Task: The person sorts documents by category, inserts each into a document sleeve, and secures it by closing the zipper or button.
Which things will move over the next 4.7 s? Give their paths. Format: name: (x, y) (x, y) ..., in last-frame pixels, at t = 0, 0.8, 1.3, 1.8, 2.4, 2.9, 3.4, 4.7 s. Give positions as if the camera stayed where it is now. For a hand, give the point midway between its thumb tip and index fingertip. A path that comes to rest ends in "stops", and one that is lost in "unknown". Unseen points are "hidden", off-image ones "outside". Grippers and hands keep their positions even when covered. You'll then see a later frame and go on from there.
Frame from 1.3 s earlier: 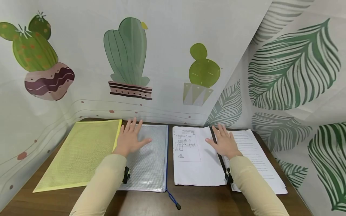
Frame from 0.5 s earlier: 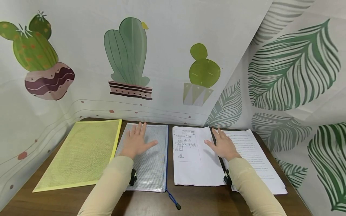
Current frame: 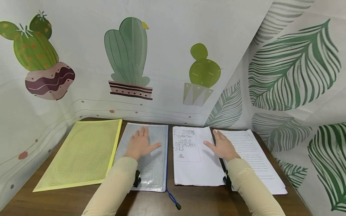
clear mesh document sleeve with blue zipper: (142, 158) (142, 158) (142, 158) (140, 156) (141, 153) stops
white paper stack with a diagram: (196, 155) (196, 155) (196, 155) (195, 154) (194, 153) (198, 145) (195, 144) (189, 149)
left hand: (154, 135) (157, 143) (163, 153) (165, 157) (162, 152) (161, 151) stops
right hand: (211, 136) (211, 141) (211, 148) (210, 151) (216, 146) (220, 141) (218, 140) (212, 143)

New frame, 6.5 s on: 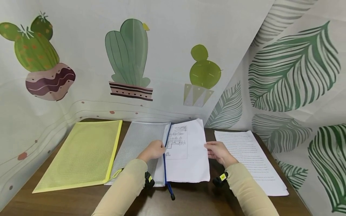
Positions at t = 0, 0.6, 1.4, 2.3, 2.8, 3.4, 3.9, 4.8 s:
white paper stack with a diagram: (184, 151) (181, 152) (179, 152) (174, 151) (172, 151) (170, 151) (167, 151) (166, 151)
right hand: (205, 145) (204, 146) (202, 148) (197, 147) (195, 147) (192, 146) (190, 147) (189, 150)

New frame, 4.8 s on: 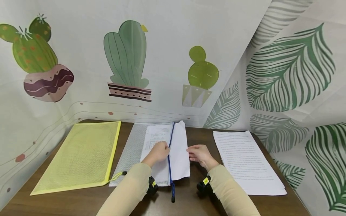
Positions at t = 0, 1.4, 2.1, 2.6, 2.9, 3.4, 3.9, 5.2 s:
white paper stack with a diagram: (164, 151) (157, 151) (155, 151) (153, 151) (152, 151) (150, 151) (148, 152) (147, 154)
left hand: (169, 150) (169, 149) (169, 148) (168, 148) (168, 147) (168, 147) (167, 147) (173, 160)
right hand: (187, 150) (179, 149) (176, 149) (175, 149) (173, 149) (175, 148) (173, 172) (176, 184)

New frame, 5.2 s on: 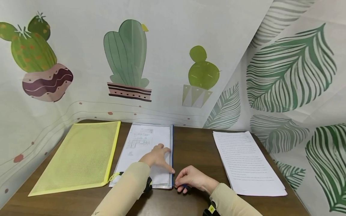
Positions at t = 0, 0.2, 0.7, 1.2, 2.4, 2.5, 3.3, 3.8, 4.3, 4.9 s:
right hand: (176, 185) (176, 185) (176, 186) (176, 184) (175, 181) (175, 181) (175, 186) (174, 183) (174, 180) (174, 177)

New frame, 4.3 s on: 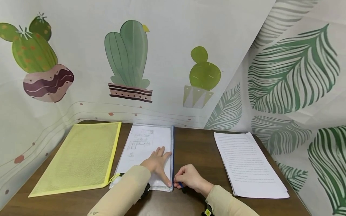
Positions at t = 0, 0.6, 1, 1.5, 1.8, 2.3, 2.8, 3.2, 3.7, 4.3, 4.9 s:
right hand: (175, 182) (175, 178) (175, 177) (174, 174) (175, 172) (174, 170) (175, 167) (175, 164) (175, 162) (175, 160) (177, 158)

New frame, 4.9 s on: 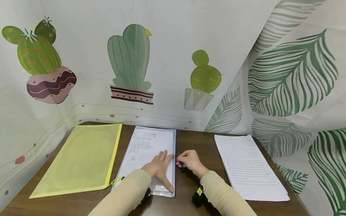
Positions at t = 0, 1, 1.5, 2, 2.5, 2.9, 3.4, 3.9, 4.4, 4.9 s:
right hand: (178, 160) (180, 158) (180, 157) (180, 155) (179, 153) (179, 151) (179, 149) (179, 148) (179, 145) (179, 142)

